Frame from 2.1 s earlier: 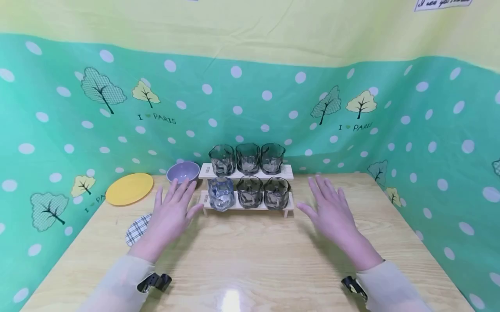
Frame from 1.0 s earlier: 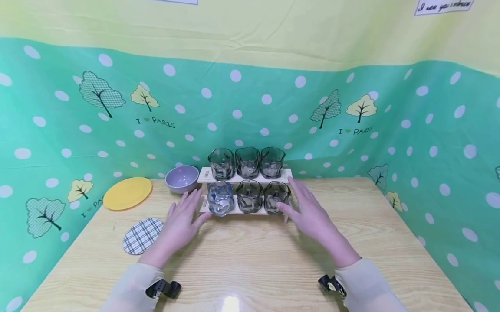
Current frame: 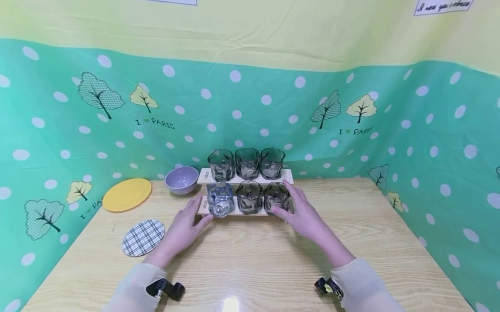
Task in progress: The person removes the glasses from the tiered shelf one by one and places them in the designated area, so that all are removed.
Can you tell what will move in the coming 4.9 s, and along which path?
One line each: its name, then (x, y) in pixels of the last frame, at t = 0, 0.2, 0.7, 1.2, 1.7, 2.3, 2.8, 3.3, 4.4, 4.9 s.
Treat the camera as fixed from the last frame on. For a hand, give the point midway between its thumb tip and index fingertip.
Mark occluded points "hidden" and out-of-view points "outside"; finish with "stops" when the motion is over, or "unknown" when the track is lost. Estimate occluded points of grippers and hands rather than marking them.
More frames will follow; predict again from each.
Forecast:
smoky brown glass: (276, 197) (276, 197) (276, 197) (276, 197) (277, 199) (277, 199) (277, 198) (277, 199) (296, 194) (313, 187)
right hand: (276, 194) (276, 193) (277, 194) (277, 195) (276, 195) (275, 195) (275, 196) (275, 196) (295, 189) (313, 182)

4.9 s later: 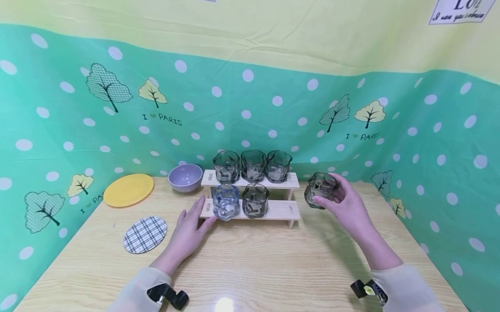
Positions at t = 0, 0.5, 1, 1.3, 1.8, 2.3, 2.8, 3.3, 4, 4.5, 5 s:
right hand: (321, 185) (326, 181) (322, 181) (319, 183) (319, 185) (318, 187) (319, 190) (318, 190) (324, 184) (322, 177) (309, 179)

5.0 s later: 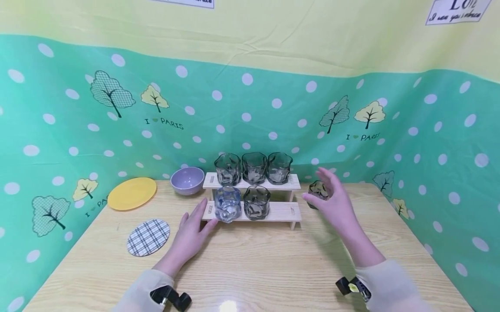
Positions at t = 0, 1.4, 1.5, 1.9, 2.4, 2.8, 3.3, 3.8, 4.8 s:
right hand: (309, 180) (263, 195) (262, 196) (258, 200) stops

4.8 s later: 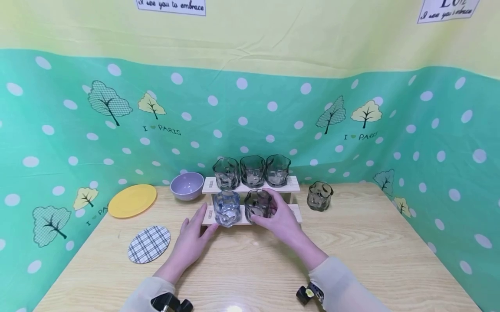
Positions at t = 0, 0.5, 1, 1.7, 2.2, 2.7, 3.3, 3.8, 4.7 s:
smoky brown glass: (259, 206) (264, 206) (279, 209) (310, 207) (334, 201) (348, 196) (354, 193) (351, 195) (347, 198)
right hand: (254, 202) (261, 203) (275, 207) (309, 203) (332, 196) (348, 191) (355, 188) (352, 191) (348, 195)

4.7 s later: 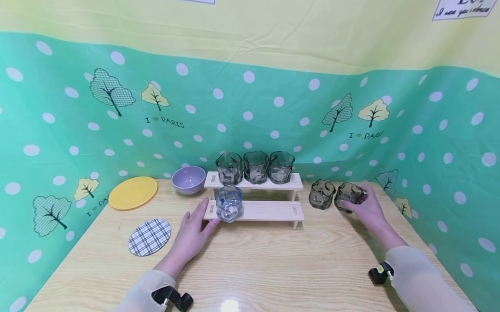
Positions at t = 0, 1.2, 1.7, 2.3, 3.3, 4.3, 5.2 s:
right hand: (351, 194) (349, 194) (349, 194) (356, 180) (305, 182) (252, 191) (236, 198)

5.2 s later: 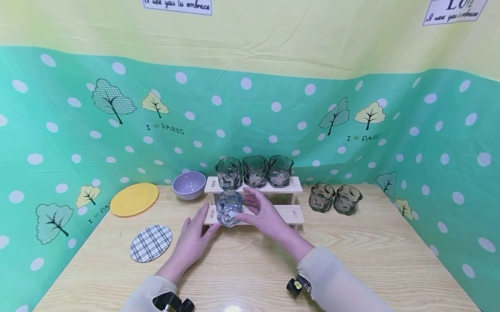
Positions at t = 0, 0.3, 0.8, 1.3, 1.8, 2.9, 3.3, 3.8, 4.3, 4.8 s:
pale blue glass: (229, 208) (229, 208) (230, 208) (229, 209) (230, 208) (241, 208) (258, 205) (288, 207) (315, 210) (341, 210)
right hand: (236, 202) (231, 203) (228, 204) (227, 205) (226, 206) (238, 205) (256, 202) (286, 204) (316, 206) (343, 206)

